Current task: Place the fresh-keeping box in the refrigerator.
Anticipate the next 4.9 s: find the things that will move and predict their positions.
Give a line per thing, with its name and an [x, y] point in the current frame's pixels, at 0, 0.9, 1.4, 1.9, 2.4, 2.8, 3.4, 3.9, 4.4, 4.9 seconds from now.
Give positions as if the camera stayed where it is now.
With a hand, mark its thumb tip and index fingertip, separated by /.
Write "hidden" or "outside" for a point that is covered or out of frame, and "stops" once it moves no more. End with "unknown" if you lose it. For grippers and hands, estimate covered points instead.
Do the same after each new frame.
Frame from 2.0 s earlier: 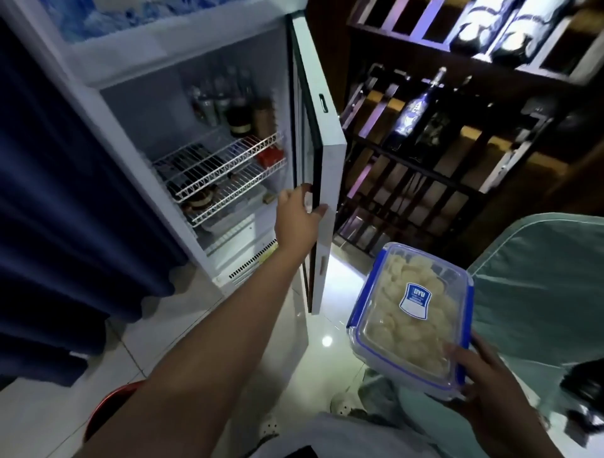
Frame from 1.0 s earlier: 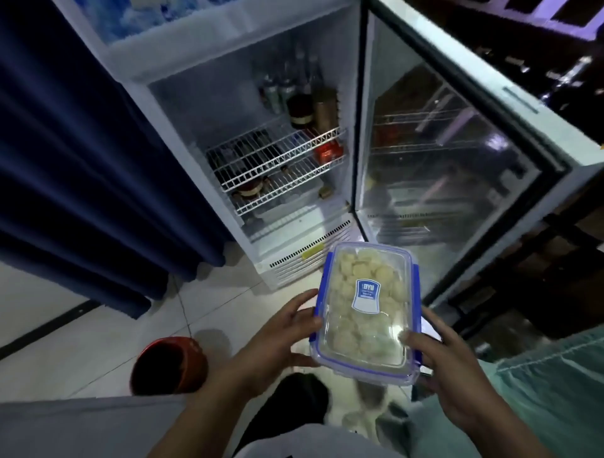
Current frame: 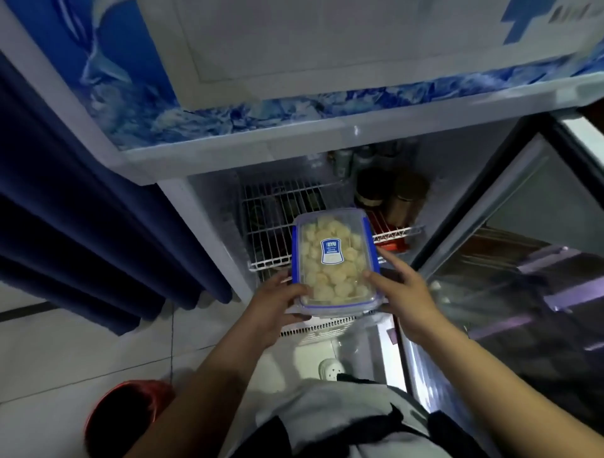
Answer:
blue-clip food box with round pale pieces: [333, 262] [331, 209] stops
left hand: [310, 292]/[305, 275] [322, 264]/[326, 218] [328, 275]/[325, 228] [336, 273]/[327, 228] [339, 356]/[337, 300] outside/[414, 429] outside unknown
right hand: [362, 275]/[372, 248] [359, 247]/[354, 214] [359, 260]/[356, 222] [364, 262]/[372, 224] [402, 373]/[429, 334] outside outside unknown

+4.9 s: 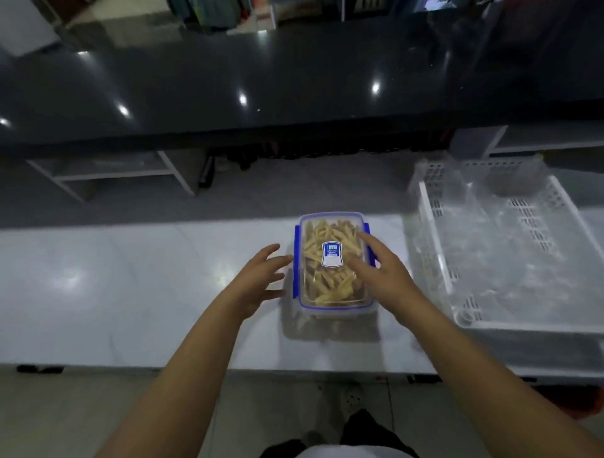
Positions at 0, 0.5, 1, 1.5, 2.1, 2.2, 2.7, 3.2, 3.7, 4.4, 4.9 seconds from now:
blue-clip food box with yellow sticks: [332, 263] [321, 270] [339, 336] outside outside outside hidden hidden hidden hidden hidden
left hand: [295, 254]/[283, 246] [287, 264]/[287, 251] [305, 309]/[320, 292] outside outside outside unknown
right hand: [346, 255]/[352, 234] [348, 240]/[347, 232] [390, 346]/[388, 330] outside unknown

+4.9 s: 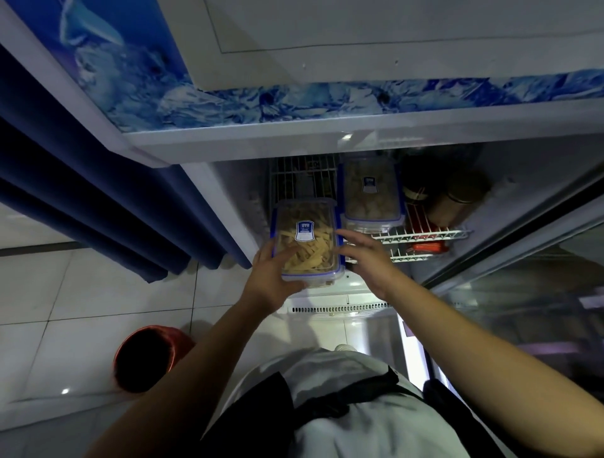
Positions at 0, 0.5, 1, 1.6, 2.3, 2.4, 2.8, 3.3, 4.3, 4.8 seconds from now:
glass refrigerator door: [543, 297] [543, 297] [543, 297] [543, 297] [543, 297] [543, 297] [543, 297] [543, 297] outside outside
blue-clip food box with yellow sticks: [306, 240] [307, 229] [307, 220] [308, 201] stops
left hand: [306, 284]/[297, 247] [305, 264]/[308, 236] [289, 261]/[305, 228] [313, 266]/[315, 222] [329, 273]/[327, 230] [333, 282]/[334, 237] [364, 356]/[388, 311] outside outside outside/[217, 439]
right hand: [335, 251]/[332, 231] [352, 250]/[352, 212] [365, 260]/[367, 220] [364, 260]/[368, 219] [362, 275]/[373, 232] [364, 282]/[377, 241] [420, 382]/[462, 353] outside unknown

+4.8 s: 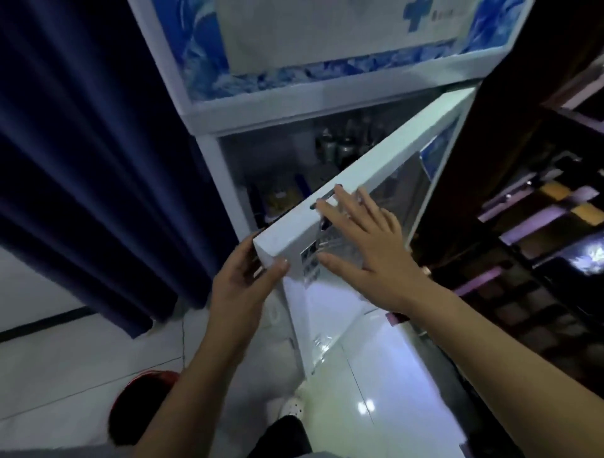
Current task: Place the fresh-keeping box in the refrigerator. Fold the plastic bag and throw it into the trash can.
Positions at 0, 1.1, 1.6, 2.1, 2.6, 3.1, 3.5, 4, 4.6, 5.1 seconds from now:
glass refrigerator door: [368, 227] [312, 187] [312, 187] [312, 187] hidden hidden hidden hidden hidden hidden
left hand: [284, 262]/[269, 227] [253, 225]/[234, 180] [244, 394]/[194, 375] outside unknown
right hand: [320, 249]/[319, 197] [291, 209]/[291, 171] [265, 343]/[251, 313] outside outside outside outside unknown

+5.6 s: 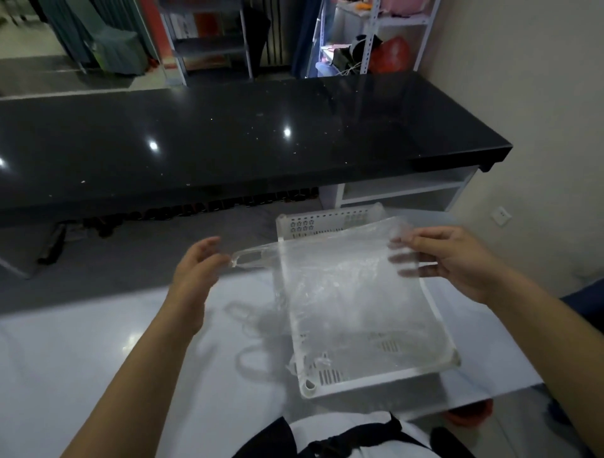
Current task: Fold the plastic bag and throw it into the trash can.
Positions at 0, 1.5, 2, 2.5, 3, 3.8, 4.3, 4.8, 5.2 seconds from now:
clear plastic bag: [349, 288] [221, 388] [221, 388] [221, 388] [221, 388] hidden hidden hidden hidden
clear plastic bag: [368, 351] [363, 331] [339, 317] [310, 303] [264, 321] [201, 360] [204, 349] stops
left hand: [228, 256]/[226, 239] [179, 295]/[150, 269] [348, 279]/[335, 232] [254, 255]/[258, 245] [220, 322]/[179, 294] [138, 398]/[146, 348] [179, 347]/[183, 317] [191, 342]/[187, 315] [187, 305]/[178, 282]
right hand: [408, 239]/[393, 242] [374, 294]/[381, 289] [362, 272]/[358, 273] [373, 254]/[364, 255] [311, 321]/[312, 320] [220, 363]/[228, 333] [197, 349]/[202, 317] [210, 341]/[225, 307] [193, 304]/[202, 276]

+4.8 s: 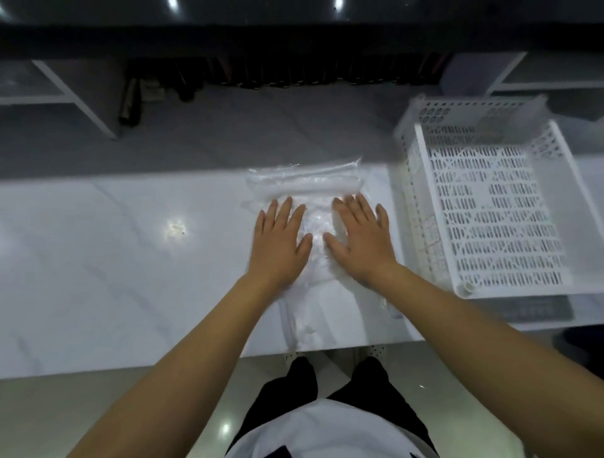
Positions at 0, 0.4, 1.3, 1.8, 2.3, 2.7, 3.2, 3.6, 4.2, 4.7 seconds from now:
clear plastic bag: [316, 241] [316, 241] [316, 241] [316, 241] [318, 235] [319, 230] [317, 238] [277, 257] [271, 266] [275, 258]
left hand: [308, 231]/[298, 203] [304, 192]/[290, 165] [302, 217]/[286, 181] [335, 262]/[314, 226] [299, 191]/[289, 165] [299, 192]/[297, 182] [279, 232]/[269, 210] [239, 270]/[226, 245] [220, 290]/[196, 273] [237, 270]/[228, 241]
right hand: [328, 232]/[338, 200] [312, 192]/[316, 162] [327, 195]/[335, 157] [346, 258]/[356, 225] [340, 262]/[353, 225] [339, 262]/[352, 226] [339, 246]/[343, 215] [292, 247]/[288, 212] [279, 278]/[281, 236] [271, 257]/[264, 225]

